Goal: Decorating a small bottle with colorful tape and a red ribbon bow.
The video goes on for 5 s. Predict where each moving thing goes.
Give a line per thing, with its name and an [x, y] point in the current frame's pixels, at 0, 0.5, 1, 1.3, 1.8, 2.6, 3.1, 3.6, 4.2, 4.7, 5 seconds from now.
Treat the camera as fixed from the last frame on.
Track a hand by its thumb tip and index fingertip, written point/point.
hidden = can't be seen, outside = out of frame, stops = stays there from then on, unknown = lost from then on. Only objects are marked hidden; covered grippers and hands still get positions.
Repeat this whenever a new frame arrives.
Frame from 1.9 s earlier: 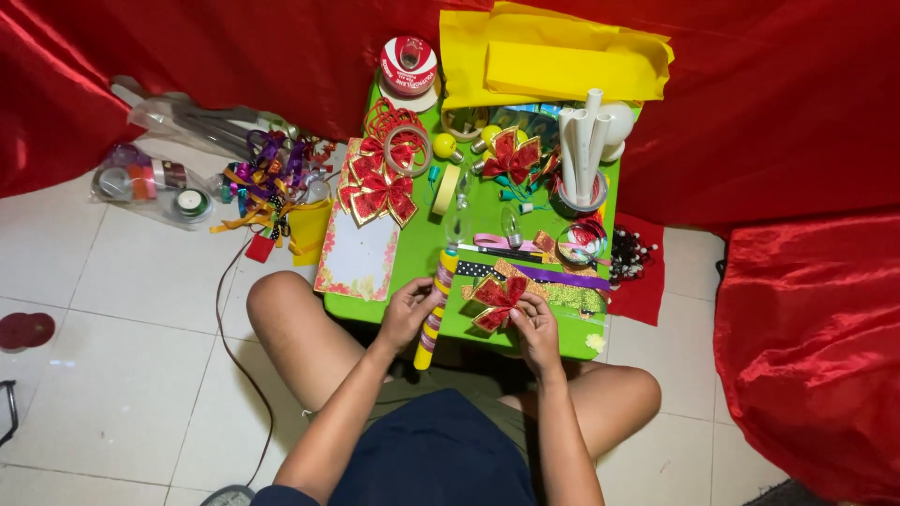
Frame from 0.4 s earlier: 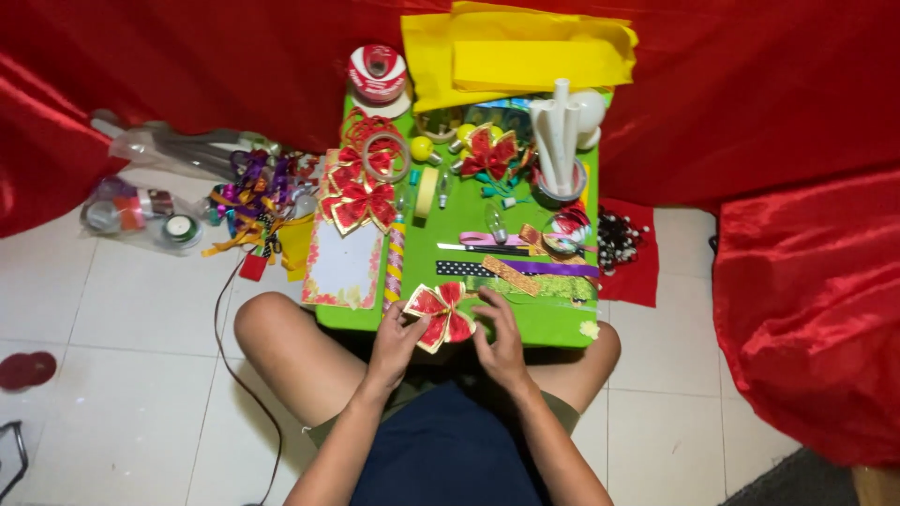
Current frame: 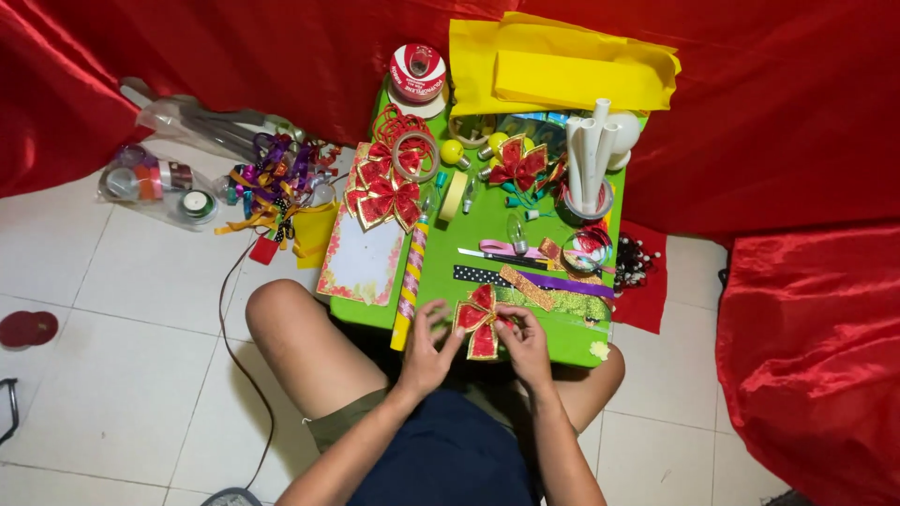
pale yellow tape roll: [453, 195] [453, 195] [510, 299] [493, 341] [483, 344] [489, 328] [488, 328] [487, 331] [491, 336] [489, 347] [497, 348]
left hand: [464, 330]/[441, 301] [460, 219]/[433, 192] [479, 314]/[486, 296] [458, 349]/[472, 316] [459, 344]/[471, 321] [462, 334]/[461, 325] [456, 335]/[461, 322] [460, 333]/[458, 324] [466, 341]/[466, 329] [459, 341]/[459, 336] [456, 348]/[463, 329]
right hand: [496, 326]/[501, 312] [539, 331]/[550, 316] [524, 350]/[551, 309] [504, 355]/[509, 334] [493, 366]/[493, 343] [483, 353]/[486, 338] [482, 353]/[488, 335] [480, 356]/[484, 340] [488, 359]/[492, 338] [489, 367]/[493, 343] [503, 369]/[505, 343]

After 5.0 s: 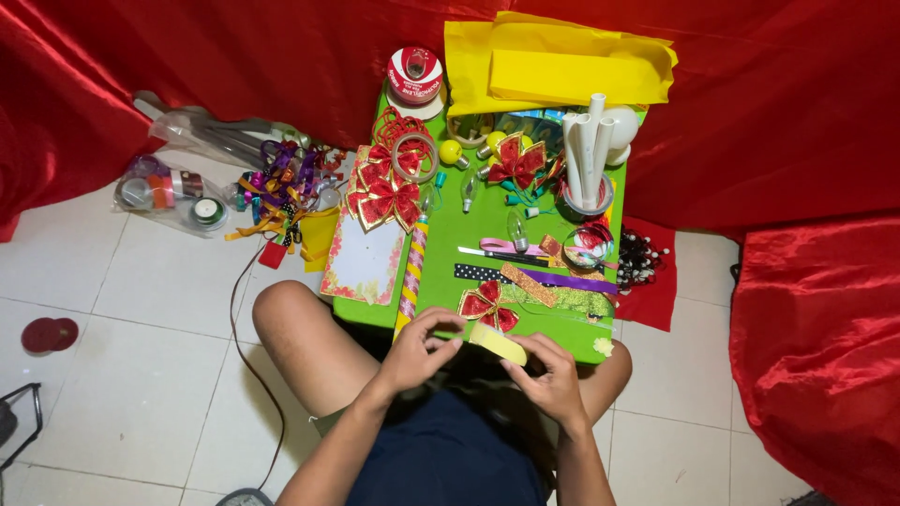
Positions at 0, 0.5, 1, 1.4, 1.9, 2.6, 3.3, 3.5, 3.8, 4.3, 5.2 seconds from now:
pale yellow tape roll: [498, 343] [464, 336] [444, 318] [442, 316] [449, 307] [452, 312] [447, 315] [440, 311] [457, 296] [480, 282] [477, 348]
black and yellow craft knife: [510, 257] [510, 257] [511, 255] [509, 257] [527, 294] [547, 296] [565, 315] [564, 317] [566, 323] [566, 325] [560, 347]
gold glitter ribbon strip: [550, 249] [550, 249] [555, 261] [560, 271] [565, 284] [551, 277] [537, 276] [536, 276] [539, 276] [541, 284] [519, 259]
left hand: [458, 345]/[464, 326] [457, 359]/[458, 344] [447, 347]/[445, 328] [425, 320]/[447, 329] [443, 327]/[454, 323] [451, 334]/[458, 328] [450, 335]/[454, 330] [456, 331]/[453, 322] [483, 321]/[475, 298] [494, 307]/[485, 299] [467, 360]/[472, 345]
right hand: [505, 365]/[506, 339] [506, 301]/[506, 287] [534, 261]/[527, 254] [528, 265]/[526, 257] [516, 329]/[512, 301] [527, 290]/[535, 291] [531, 292]/[548, 295] [539, 299]/[562, 293] [537, 309]/[556, 304] [538, 312]/[554, 309] [533, 324]/[521, 317]

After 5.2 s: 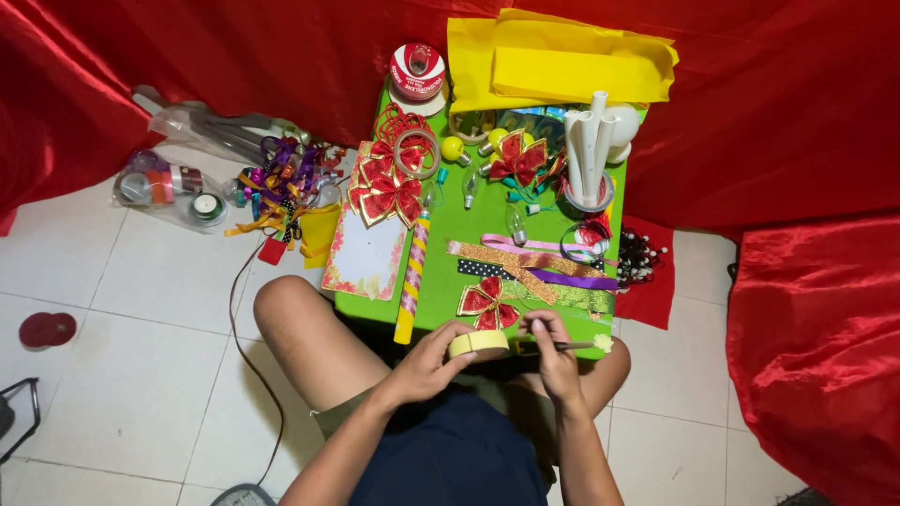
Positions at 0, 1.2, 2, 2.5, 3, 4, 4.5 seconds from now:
pale yellow tape roll: [480, 346] [491, 328] [496, 335] [493, 345] [456, 300] [465, 309] [465, 309]
left hand: [470, 357]/[474, 343] [470, 331]/[469, 333] [464, 334]/[470, 331] [479, 358]/[483, 333] [453, 324]/[450, 307] [463, 337]/[459, 326] [464, 338]/[458, 327]
right hand: [536, 322]/[523, 315] [495, 345]/[496, 332] [505, 349]/[505, 336] [525, 341]/[527, 322] [527, 350]/[509, 326] [493, 361]/[492, 342] [493, 360]/[492, 341]

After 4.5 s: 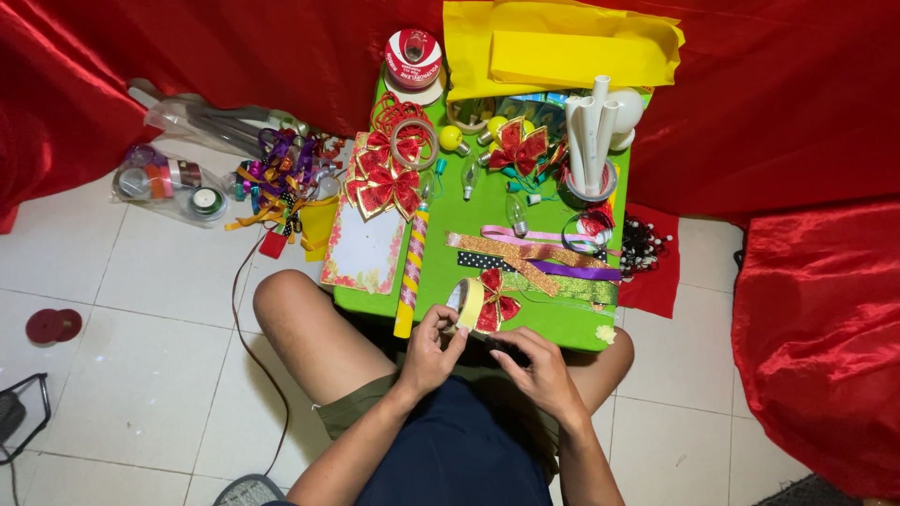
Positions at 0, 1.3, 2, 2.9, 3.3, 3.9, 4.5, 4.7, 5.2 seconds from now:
pale yellow tape roll: [465, 305] [440, 290] [445, 295] [465, 289] [464, 238] [451, 233] stops
black and yellow craft knife: hidden [526, 323] [537, 307] [550, 321] stops
left hand: [464, 334]/[458, 323] [439, 314]/[434, 306] [447, 322]/[441, 305] [467, 318]/[462, 302] [468, 263]/[470, 259] [471, 278]/[479, 265] [488, 319]/[485, 304] [488, 311]/[487, 308] [479, 315]/[480, 313]
right hand: [494, 356]/[493, 337] [522, 334]/[522, 318] [524, 314]/[527, 300] [509, 328]/[503, 329] [531, 336]/[527, 333] [529, 336]/[525, 332] [511, 335]/[517, 320] stops

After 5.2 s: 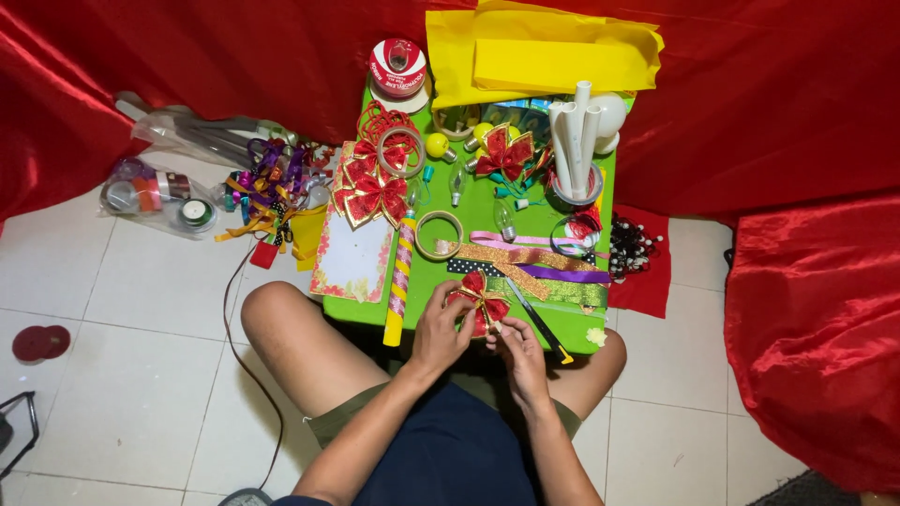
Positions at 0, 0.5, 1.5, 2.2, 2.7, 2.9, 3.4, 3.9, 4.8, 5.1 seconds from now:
red bow with gold trim: [480, 302] [487, 313] [478, 314] [478, 321] [480, 323] [480, 323] [479, 324] [479, 324] [487, 320] [487, 319]
left hand: [470, 313]/[471, 312] [477, 320]/[465, 299] [466, 314]/[464, 300] [468, 318]/[467, 304] [469, 321]/[468, 307] [469, 322]/[467, 307] [468, 322]/[468, 308] [468, 321]/[467, 308] [480, 330]/[476, 317] [482, 331]/[476, 319]
right hand: [505, 330]/[504, 318] [506, 327]/[502, 318] [490, 332]/[486, 327] [485, 335]/[484, 330] [491, 328]/[489, 324] stops

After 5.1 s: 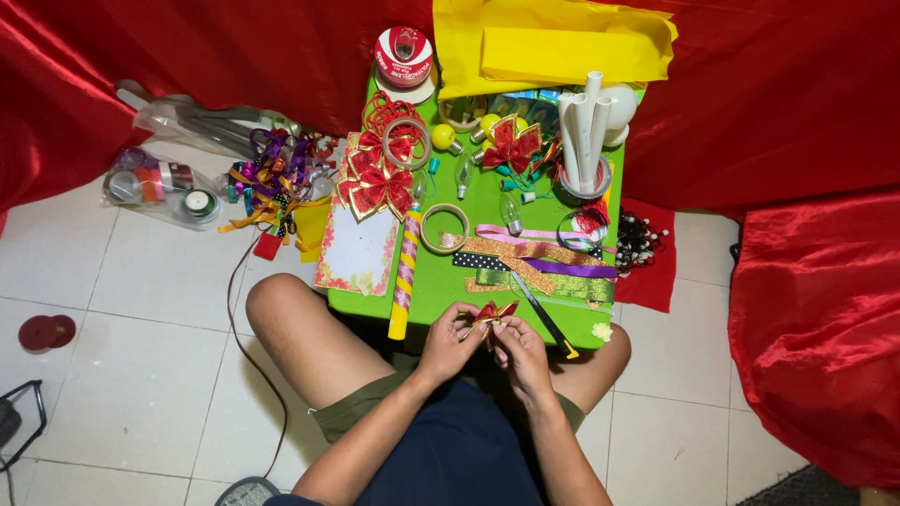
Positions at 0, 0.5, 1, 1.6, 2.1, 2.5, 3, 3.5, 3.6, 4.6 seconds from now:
yellow striped candle-shaped tube with bulb tip: [405, 274] [405, 274] [405, 274] [405, 274] [408, 267] [404, 269] [454, 330] [466, 344] [462, 341] [461, 335]
left hand: [485, 329]/[480, 317] [484, 328]/[480, 316] [468, 317]/[461, 304] [476, 323]/[464, 299] [418, 266]/[396, 238] [407, 267]/[395, 240] [457, 323]/[458, 296] [467, 327]/[476, 310] [466, 323]/[474, 307] [465, 319]/[467, 296]
right hand: [497, 326]/[499, 320] [496, 327]/[498, 322] [502, 329]/[504, 315] [502, 323]/[505, 314] [512, 323]/[515, 318] [512, 324]/[515, 319] [512, 322]/[518, 310] [515, 326]/[522, 314] [509, 329]/[517, 318] [494, 338]/[504, 324]

